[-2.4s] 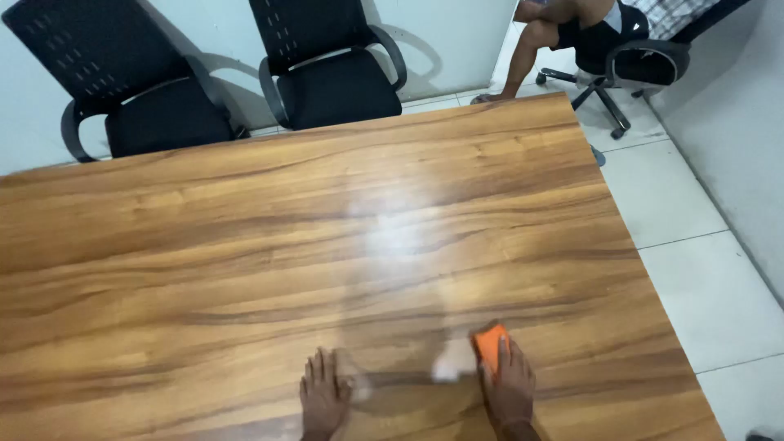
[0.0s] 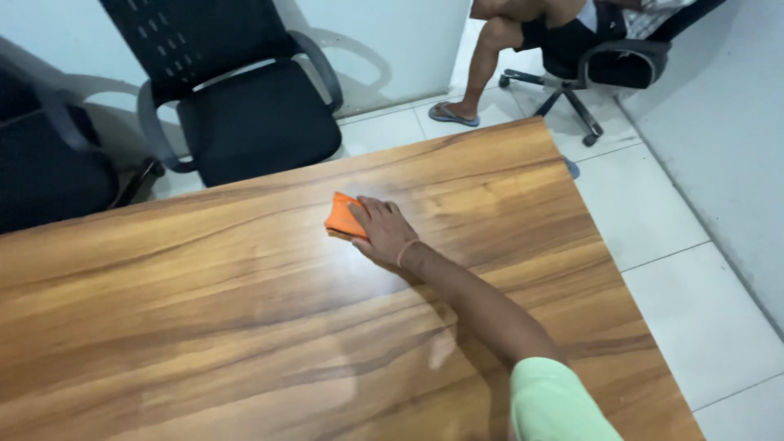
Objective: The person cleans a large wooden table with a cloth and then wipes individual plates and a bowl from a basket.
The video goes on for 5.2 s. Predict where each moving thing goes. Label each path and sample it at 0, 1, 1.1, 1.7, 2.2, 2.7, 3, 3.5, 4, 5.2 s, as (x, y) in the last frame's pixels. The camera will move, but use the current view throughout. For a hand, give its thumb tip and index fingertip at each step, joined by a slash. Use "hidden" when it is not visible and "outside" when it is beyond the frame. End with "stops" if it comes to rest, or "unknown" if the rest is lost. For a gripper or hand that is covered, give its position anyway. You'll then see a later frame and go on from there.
orange folded cloth: (347, 217) (308, 215) (277, 252) (458, 309) outside outside outside outside outside outside
right hand: (361, 238)/(360, 200) (312, 242)/(313, 207) (289, 280)/(285, 242) (455, 334)/(474, 298) outside outside outside outside outside outside

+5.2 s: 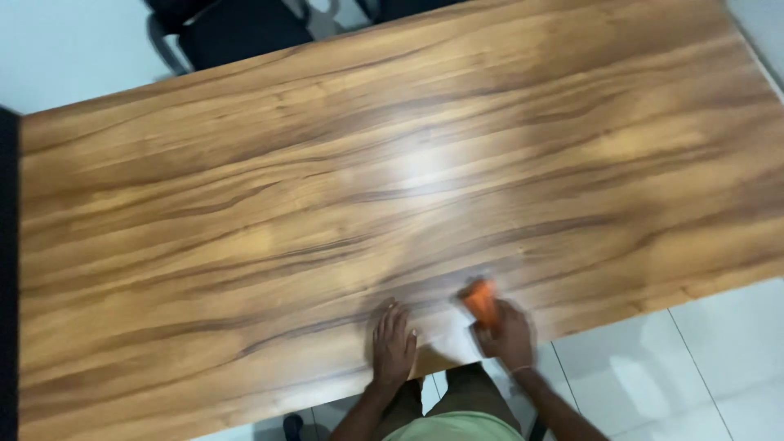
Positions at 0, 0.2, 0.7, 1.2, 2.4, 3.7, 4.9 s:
orange folded cloth: (480, 303) (568, 293) (384, 343) (360, 314) (261, 329) (131, 336) (63, 345)
left hand: (412, 332)/(406, 309) (380, 337)/(370, 314) (342, 361)/(327, 344) (311, 381)/(298, 361) (169, 407)/(154, 392) (56, 404)/(53, 382) (62, 366)/(64, 336)
right hand: (488, 331)/(501, 305) (533, 306)/(562, 292) (400, 361)/(394, 329) (363, 341)/(367, 322) (271, 346)/(263, 323) (130, 356)/(131, 343) outside/(103, 415)

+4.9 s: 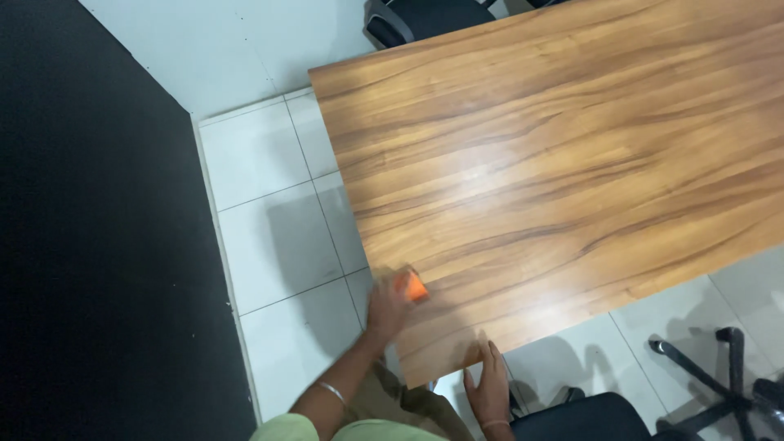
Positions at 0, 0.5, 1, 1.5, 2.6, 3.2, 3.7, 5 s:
orange folded cloth: (409, 287) (425, 312) (389, 246) (450, 295) (329, 120) (405, 97) (476, 99) (461, 106)
left hand: (412, 306)/(409, 278) (416, 327)/(420, 296) (383, 250)/(386, 226) (378, 249)/(387, 248) (334, 104)/(348, 105) (398, 95)/(420, 95) (461, 92)/(483, 96) (465, 98)/(470, 103)
right hand: (465, 372)/(482, 343) (416, 333)/(430, 310) (371, 271)/(389, 254) (436, 286)/(450, 299) (324, 134)/(346, 125) (400, 105)/(425, 99) (465, 104)/(478, 110) (447, 107)/(468, 114)

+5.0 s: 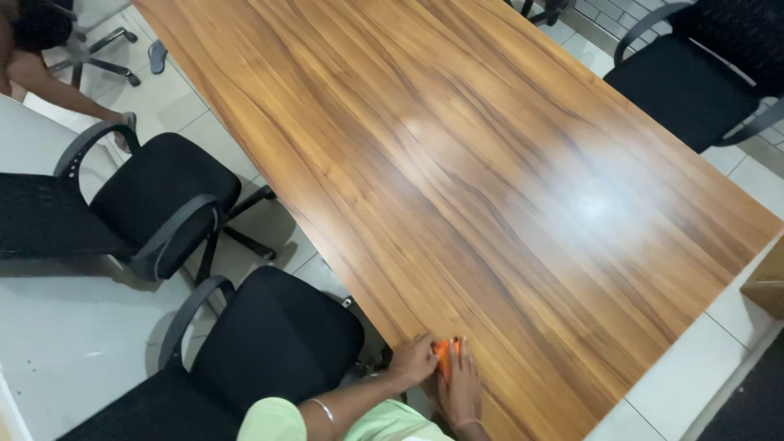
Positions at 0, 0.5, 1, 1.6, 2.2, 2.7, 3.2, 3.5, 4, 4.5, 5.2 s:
orange folded cloth: (446, 355) (500, 319) (418, 347) (377, 246) (364, 213) (487, 354) (544, 391) (462, 326) (461, 273) (361, 207) (321, 153)
left hand: (438, 354)/(437, 343) (423, 327)/(423, 312) (414, 353)/(431, 318) (384, 258)/(371, 235) (378, 223)/(360, 204) (482, 355)/(480, 331) (466, 410)/(472, 395) (445, 372)/(446, 361) (406, 290)/(417, 273) (344, 217)/(364, 194) (324, 170)/(307, 148)
right hand: (444, 375)/(456, 342) (484, 336)/(513, 319) (406, 356)/(425, 318) (452, 321)/(461, 304) (481, 335)/(488, 317) (464, 375)/(492, 353) (523, 393)/(556, 389) (456, 342)/(476, 323) (444, 285)/(475, 273) (363, 239)/(380, 218) (408, 253)/(415, 239)

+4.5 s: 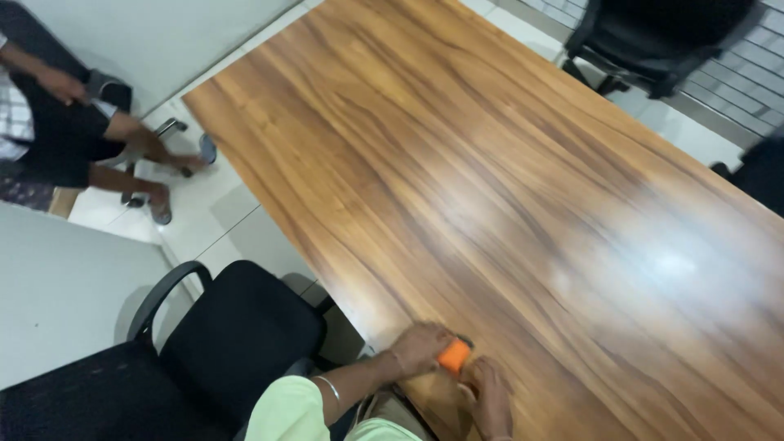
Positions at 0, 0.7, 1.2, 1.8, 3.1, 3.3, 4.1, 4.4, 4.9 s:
orange folded cloth: (454, 354) (400, 293) (494, 386) (503, 387) (462, 325) (508, 312) (559, 268) (386, 210) (390, 226)
left hand: (436, 369)/(455, 337) (406, 312)/(384, 290) (498, 408)/(477, 378) (488, 407)/(487, 376) (432, 345)/(449, 318) (421, 328)/(433, 313) (375, 277)/(385, 262) (366, 241)/(364, 217) (386, 232)/(397, 215)
right hand: (459, 389)/(476, 362) (513, 402)/(519, 382) outside/(548, 432) (499, 396)/(522, 380) (456, 329)/(482, 322) (494, 312)/(525, 311) (541, 263)/(582, 267) (389, 227)/(402, 200) (387, 239)/(401, 215)

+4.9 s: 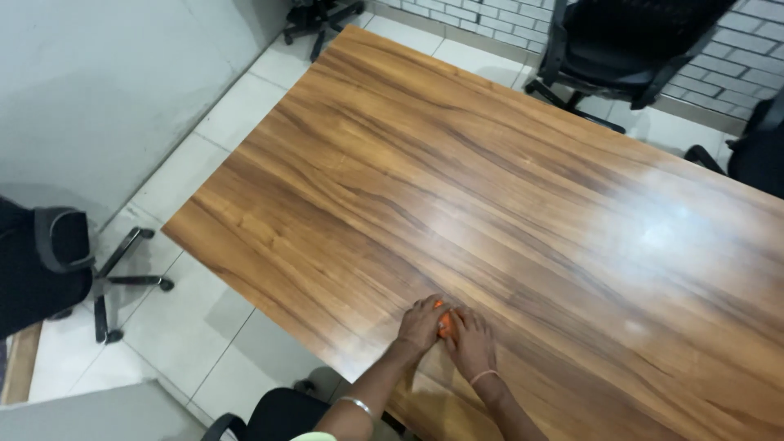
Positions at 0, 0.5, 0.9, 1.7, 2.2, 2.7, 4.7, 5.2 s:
orange folded cloth: (445, 322) (366, 335) (226, 243) (310, 286) (475, 259) (224, 250) hidden hidden
grey cloth: hidden hidden hidden hidden hidden outside (302, 338) (260, 214)
left hand: (441, 329)/(449, 305) (354, 346)/(355, 317) (231, 256)/(215, 247) (309, 301)/(304, 276) (277, 296)/(282, 292) (216, 255)/(213, 247) (303, 369)/(329, 351) (278, 233)/(272, 211)
right hand: (445, 340)/(454, 306) (370, 348)/(367, 315) (339, 340)/(347, 314) (297, 322)/(312, 279) (455, 256)/(481, 250) (234, 272)/(223, 248) unknown

